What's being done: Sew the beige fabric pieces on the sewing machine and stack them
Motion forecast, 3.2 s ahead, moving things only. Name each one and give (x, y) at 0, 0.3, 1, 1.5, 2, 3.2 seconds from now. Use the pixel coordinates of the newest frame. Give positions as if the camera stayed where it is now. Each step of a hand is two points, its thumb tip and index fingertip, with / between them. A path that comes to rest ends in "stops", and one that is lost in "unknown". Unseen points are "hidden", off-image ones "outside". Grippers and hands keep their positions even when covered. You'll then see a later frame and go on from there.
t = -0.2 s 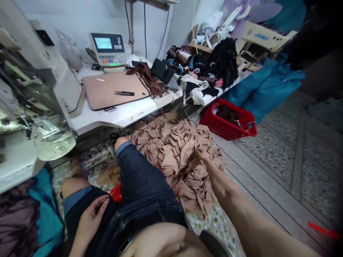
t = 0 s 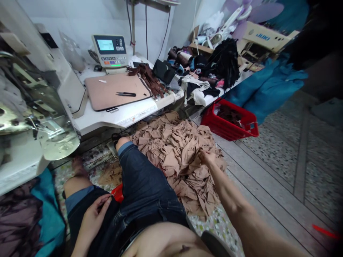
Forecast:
beige fabric piece: (193, 157) (178, 163) (110, 187) (102, 195) (110, 208) (81, 195)
left hand: (112, 199)/(111, 195) (118, 191)/(120, 186) (84, 195)/(91, 194) (67, 201)/(73, 201) (110, 230)/(109, 234) (46, 190)/(60, 192)
right hand: (196, 142)/(195, 147) (178, 155)/(180, 158) (98, 165)/(101, 159) (127, 202)/(132, 194) (90, 189)/(100, 199) (66, 189)/(82, 184)

